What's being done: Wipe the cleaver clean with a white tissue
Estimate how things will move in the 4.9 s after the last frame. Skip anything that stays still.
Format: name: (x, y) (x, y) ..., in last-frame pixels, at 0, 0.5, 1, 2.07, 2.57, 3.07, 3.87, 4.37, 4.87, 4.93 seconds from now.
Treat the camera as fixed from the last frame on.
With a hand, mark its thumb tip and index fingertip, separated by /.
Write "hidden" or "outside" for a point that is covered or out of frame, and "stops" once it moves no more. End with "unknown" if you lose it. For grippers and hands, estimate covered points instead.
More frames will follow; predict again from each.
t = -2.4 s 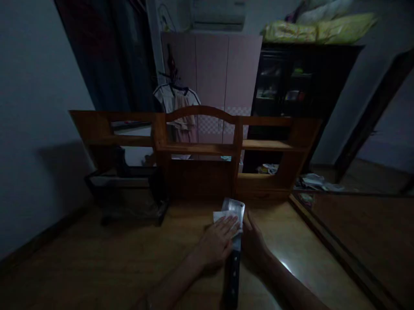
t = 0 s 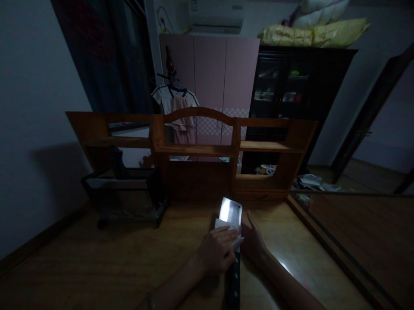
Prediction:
steel cleaver with black handle: (232, 240) (233, 240) (233, 240) (233, 240) (230, 241) hidden hidden (230, 252) stops
white tissue: (228, 231) (216, 225) (230, 233) (223, 234) (230, 236) (219, 229) (226, 229) (223, 220) (227, 225) (226, 225)
left hand: (234, 250)/(244, 240) (223, 234)/(229, 227) (233, 247)/(244, 241) (226, 243)/(237, 239) (230, 245)/(241, 239) (218, 233)/(226, 236) (230, 240)/(240, 231) (226, 233)/(230, 216) (228, 233)/(235, 220) (229, 234)/(235, 220)

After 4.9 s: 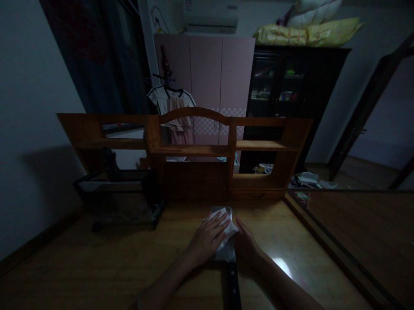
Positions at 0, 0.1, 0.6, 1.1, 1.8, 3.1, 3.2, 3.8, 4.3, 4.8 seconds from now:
steel cleaver with black handle: (228, 252) (228, 252) (227, 253) (228, 252) (228, 251) (227, 251) (227, 251) (227, 251) (228, 251) (226, 263)
left hand: (225, 234)/(232, 221) (226, 235)/(232, 221) (225, 237)/(228, 217) (213, 223)/(219, 209) (226, 237)/(232, 219) (222, 232)/(225, 214) (222, 232)/(225, 214) (222, 231)/(228, 216) (224, 233)/(231, 222) (223, 231)/(229, 217)

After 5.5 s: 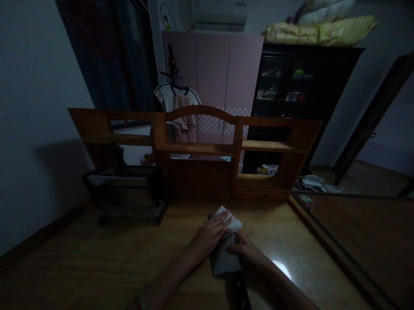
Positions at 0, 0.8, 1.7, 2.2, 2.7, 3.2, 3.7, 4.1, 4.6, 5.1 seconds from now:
steel cleaver with black handle: (230, 263) (232, 254) (235, 253) (235, 254) (236, 254) (236, 254) (236, 254) (237, 254) (238, 256) (240, 258)
white tissue: (228, 221) (216, 215) (225, 220) (220, 216) (221, 219) (222, 217) (223, 219) (225, 222) (228, 227) (225, 222)
left hand: (228, 232)/(234, 218) (217, 221)/(220, 213) (225, 227)/(231, 215) (219, 221)/(220, 208) (224, 229)/(219, 208) (219, 224)/(220, 208) (223, 229)/(225, 212) (226, 234)/(228, 214) (232, 241)/(233, 218) (224, 227)/(227, 213)
right hand: (230, 251)/(224, 234) (231, 238)/(225, 223) (232, 226)/(228, 221) (234, 223)/(227, 220) (235, 229)/(227, 223) (232, 222)/(226, 219) (235, 230)/(227, 223) (236, 230)/(228, 225) unknown

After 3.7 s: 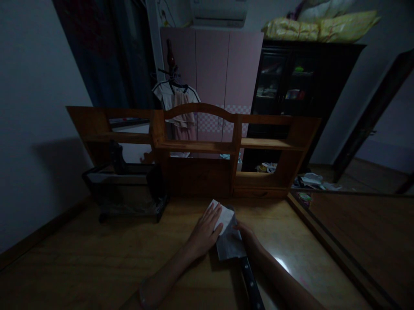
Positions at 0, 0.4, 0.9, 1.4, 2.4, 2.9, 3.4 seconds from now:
left hand: (222, 226)/(224, 209) (225, 230)/(227, 211) (230, 237)/(232, 215) (223, 224)/(226, 210) stops

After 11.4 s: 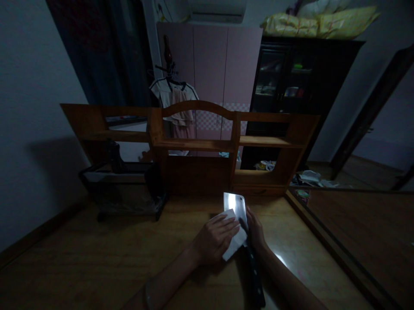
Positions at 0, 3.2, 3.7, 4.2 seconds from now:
steel cleaver with black handle: (244, 239) hidden (236, 233) (234, 233)
white tissue: (233, 233) (227, 224) (226, 221) (225, 219)
left hand: (231, 240)/(244, 230) (228, 236)/(236, 224) (229, 231)/(237, 219) (226, 227)/(232, 216)

